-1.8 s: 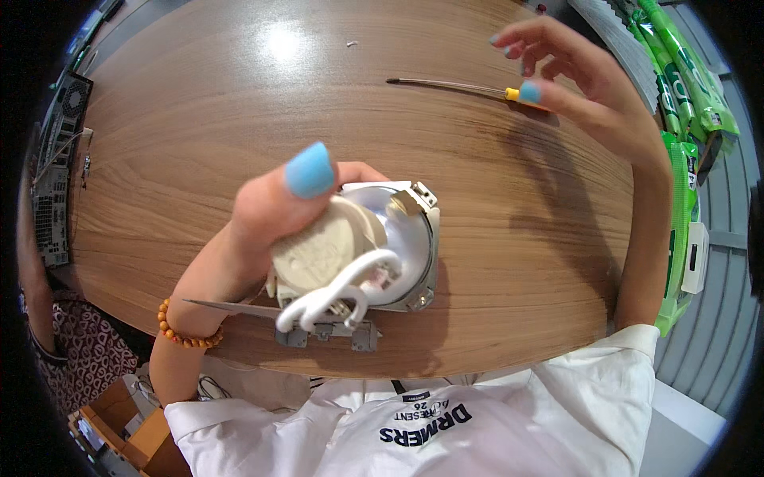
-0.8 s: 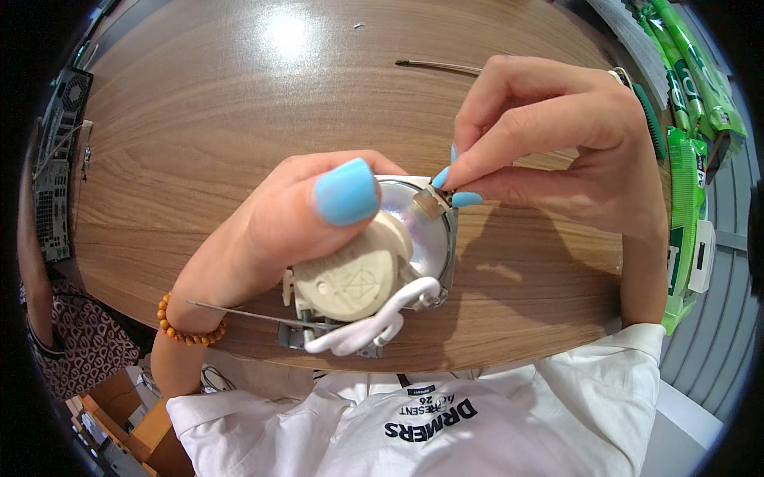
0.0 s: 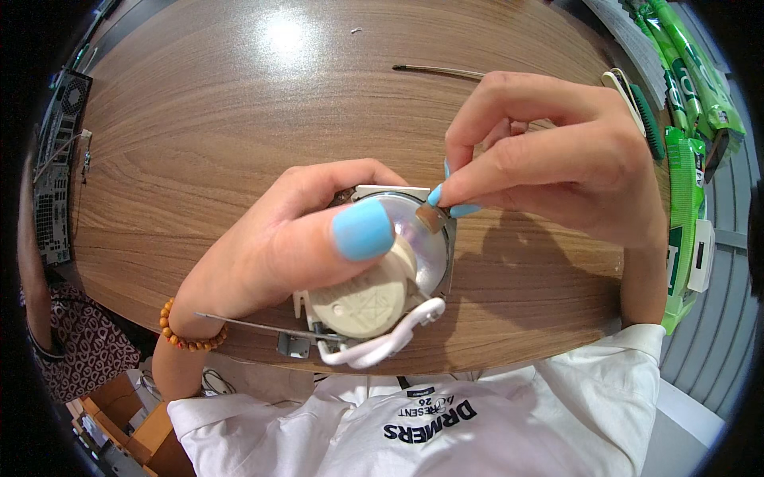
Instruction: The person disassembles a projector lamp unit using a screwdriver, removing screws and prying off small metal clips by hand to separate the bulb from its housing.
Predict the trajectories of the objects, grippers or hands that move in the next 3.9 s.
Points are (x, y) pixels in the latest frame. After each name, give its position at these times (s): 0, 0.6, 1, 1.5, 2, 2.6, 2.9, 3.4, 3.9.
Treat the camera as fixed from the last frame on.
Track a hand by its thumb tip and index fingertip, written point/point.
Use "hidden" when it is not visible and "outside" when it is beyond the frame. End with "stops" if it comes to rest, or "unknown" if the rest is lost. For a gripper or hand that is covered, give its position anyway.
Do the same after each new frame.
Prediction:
left hand: (389, 228)/(414, 212) (388, 225)/(418, 213) (384, 214)/(415, 206) (363, 199)/(417, 206) (356, 190)/(416, 202) (371, 198)/(421, 206) (355, 191)/(416, 203) (360, 200)/(415, 205) (352, 178)/(393, 195)
right hand: (480, 209)/(461, 194) (509, 203)/(481, 196) (517, 205)/(477, 183) (511, 215)/(460, 198) (515, 208)/(451, 191) (516, 215)/(458, 203) (510, 213)/(453, 203) (521, 204)/(466, 189) (485, 175)/(458, 163)

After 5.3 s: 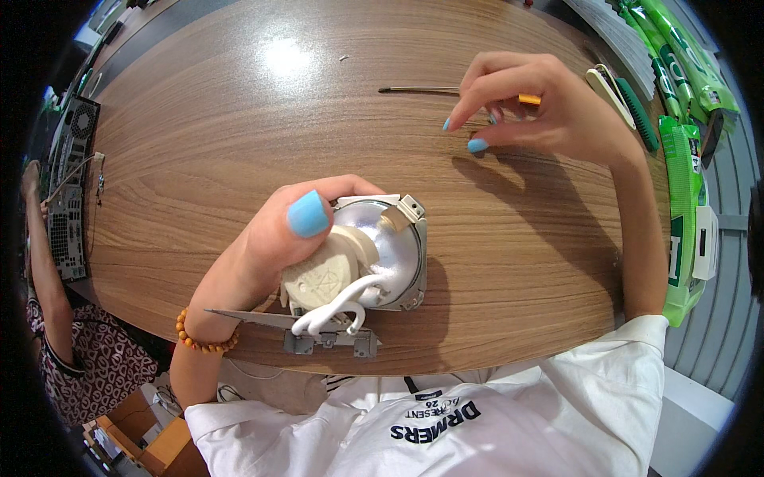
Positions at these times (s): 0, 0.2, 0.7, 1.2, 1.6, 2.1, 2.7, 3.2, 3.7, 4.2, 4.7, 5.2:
projector lamp unit: (350, 272) (350, 273) (350, 272) (350, 276) (350, 271) (335, 255) (346, 260) (341, 254) (337, 254) (341, 260) (347, 266) (347, 267)
small metal screw: hidden (482, 117) (482, 117) (464, 104) (418, 203) (397, 123) (409, 157) (418, 183) (412, 179) (431, 160) (427, 169) (427, 171)
left hand: (346, 211)/(389, 213) (345, 207)/(390, 211) (334, 208)/(390, 206) (324, 195)/(382, 212) (335, 167)/(388, 198) (244, 109)/(375, 189) (287, 120)/(382, 175) (275, 116)/(380, 175) (241, 119)/(377, 189) (249, 132)/(382, 189) (312, 154)/(385, 199) (306, 157)/(387, 202)
right hand: (486, 133)/(475, 120) (539, 92)/(526, 74) (494, 118)/(493, 101) (477, 114)/(477, 101) (443, 190)/(430, 159) (424, 164)/(408, 121) (444, 171)/(437, 155) (455, 164)/(438, 167) (438, 168)/(424, 166) (447, 168)/(434, 146) (445, 164)/(430, 157) (439, 174)/(431, 160)

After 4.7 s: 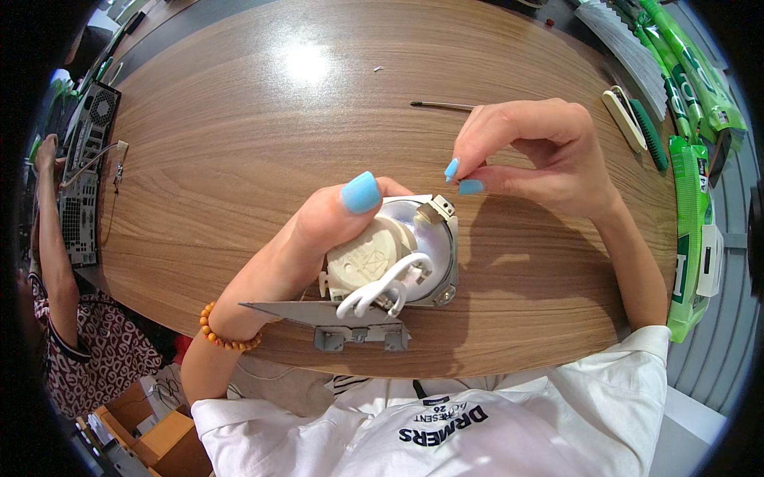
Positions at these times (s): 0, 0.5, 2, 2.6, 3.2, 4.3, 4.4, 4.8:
projector lamp unit: (382, 268) (382, 269) (382, 267) (339, 243) (300, 246) (265, 270) (256, 274) (252, 285)
yellow and red screwdriver: (449, 105) (449, 105) (449, 105) (530, 110) (656, 351) (656, 239) stops
small metal screw: (455, 182) (453, 184) hidden hidden (607, 252) (607, 252) (607, 252) (603, 274)
left hand: (369, 162)/(415, 208) (366, 165)/(416, 211) (349, 161)/(417, 209) (257, 136)/(376, 181) (292, 181)/(345, 197) (169, 205)/(299, 225) (155, 223)/(288, 227) (146, 213)/(284, 229)
right hand: (476, 179)/(464, 172) (471, 189)/(464, 174) (517, 138)/(511, 125) (571, 129)/(569, 109) (660, 387)/(666, 371) (680, 207)/(667, 218) (682, 210)/(667, 222) (685, 205)/(675, 218)

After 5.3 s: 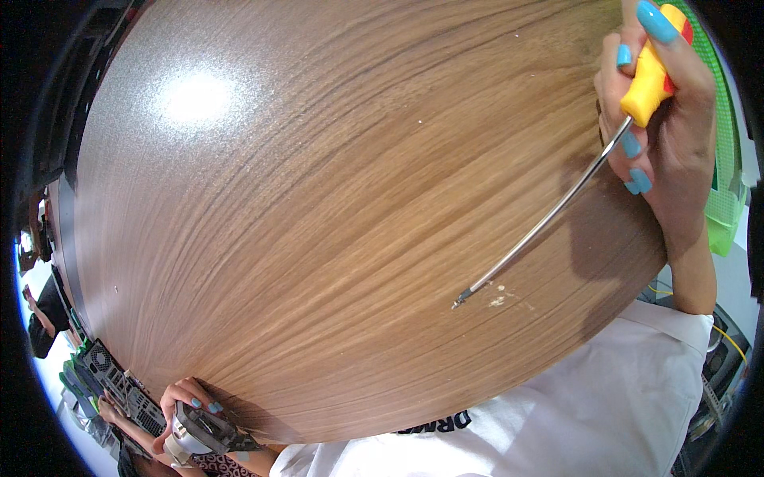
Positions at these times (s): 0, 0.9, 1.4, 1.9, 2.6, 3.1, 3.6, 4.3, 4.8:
projector lamp unit: (205, 434) (215, 407) (233, 424) (227, 402) (228, 396) (228, 401) (229, 397) (226, 403) (227, 404)
yellow and red screwdriver: (606, 148) hidden hidden (104, 383) (130, 397) (134, 395) (134, 358) (135, 314) (159, 261)
small metal screw: (455, 305) (354, 353) (207, 436) (203, 393) (202, 389) (208, 380) (218, 349) (234, 311) (255, 270)
left hand: (151, 449)/(190, 397) (152, 417)/(196, 348) (168, 421)/(218, 389) (155, 409)/(199, 335) (152, 374)/(201, 354) (158, 385)/(203, 358) (157, 381)/(201, 350) (158, 390)/(205, 360) (158, 393)/(203, 353)

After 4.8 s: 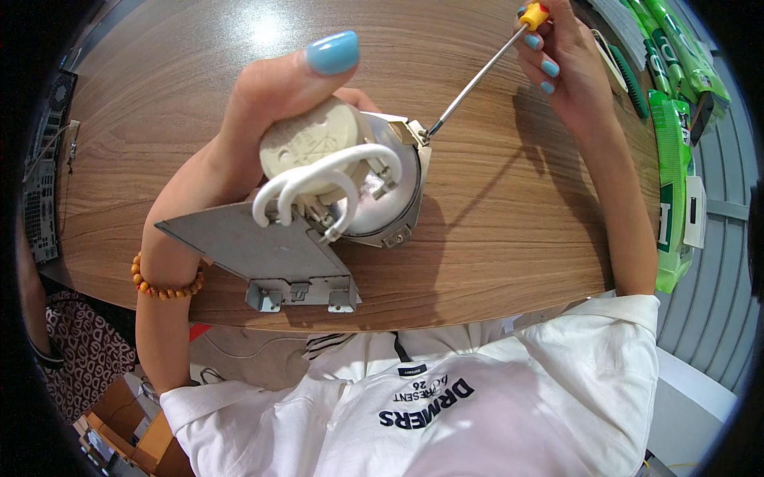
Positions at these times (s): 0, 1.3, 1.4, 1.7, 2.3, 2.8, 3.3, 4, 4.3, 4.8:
projector lamp unit: (330, 203) (329, 206) (332, 204) (332, 205) (341, 201) (352, 195) (334, 190) (325, 186) (328, 190) (341, 183)
yellow and red screwdriver: (504, 49) (521, 47) (527, 45) (534, 44) (631, 103) (628, 125) (618, 232) (666, 154) (623, 92) (609, 86)
small metal screw: (425, 135) (435, 126) (439, 123) (426, 130) hidden hidden hidden (601, 153) (601, 153) (602, 160)
left hand: (312, 52)/(376, 120) (317, 48)/(377, 125) (320, 48)/(379, 126) (320, 44)/(376, 116) (331, 72)/(377, 135) (379, 68)/(402, 156) (300, 47)/(365, 134) (247, 56)/(356, 134) (242, 56)/(342, 138) (243, 58)/(340, 163)
right hand: outside/(529, 23) outside/(553, 15) outside/(556, 16) outside (684, 96)/(663, 95) (675, 115)/(657, 122) (644, 239)/(638, 232) (698, 145)/(681, 148) (636, 48)/(622, 65) (608, 37)/(601, 68)

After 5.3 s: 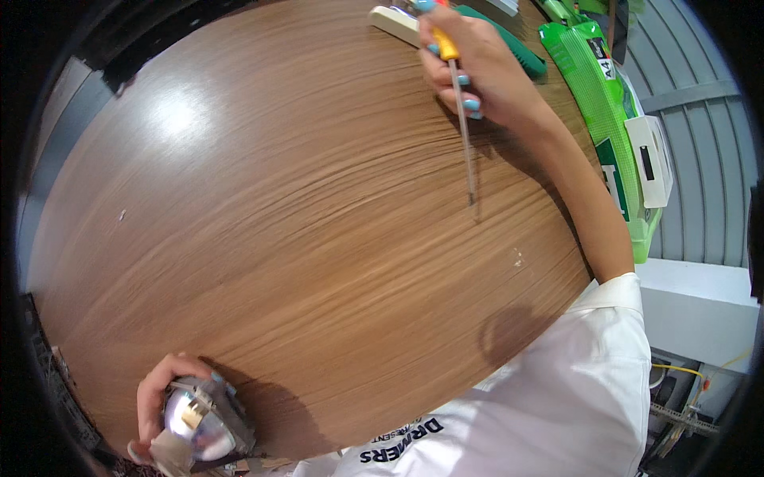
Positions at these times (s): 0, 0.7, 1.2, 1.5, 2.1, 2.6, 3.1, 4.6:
projector lamp unit: (198, 427) (222, 419) (224, 420) (224, 420) (224, 421) (225, 420) (213, 435) (225, 439)
yellow and red screwdriver: (457, 83) (162, 256) (128, 296) (154, 293) (171, 266) (153, 163) (410, 362) (406, 389)
small metal screw: (473, 205) (238, 458) (190, 466) (191, 459) (211, 420) hidden hidden hidden
left hand: (125, 447)/(208, 377) (144, 387)/(224, 344) (151, 411)/(228, 339) (139, 395)/(224, 322) (137, 398)/(224, 322) (152, 406)/(228, 337) (180, 473)/(232, 372) outside/(232, 381)

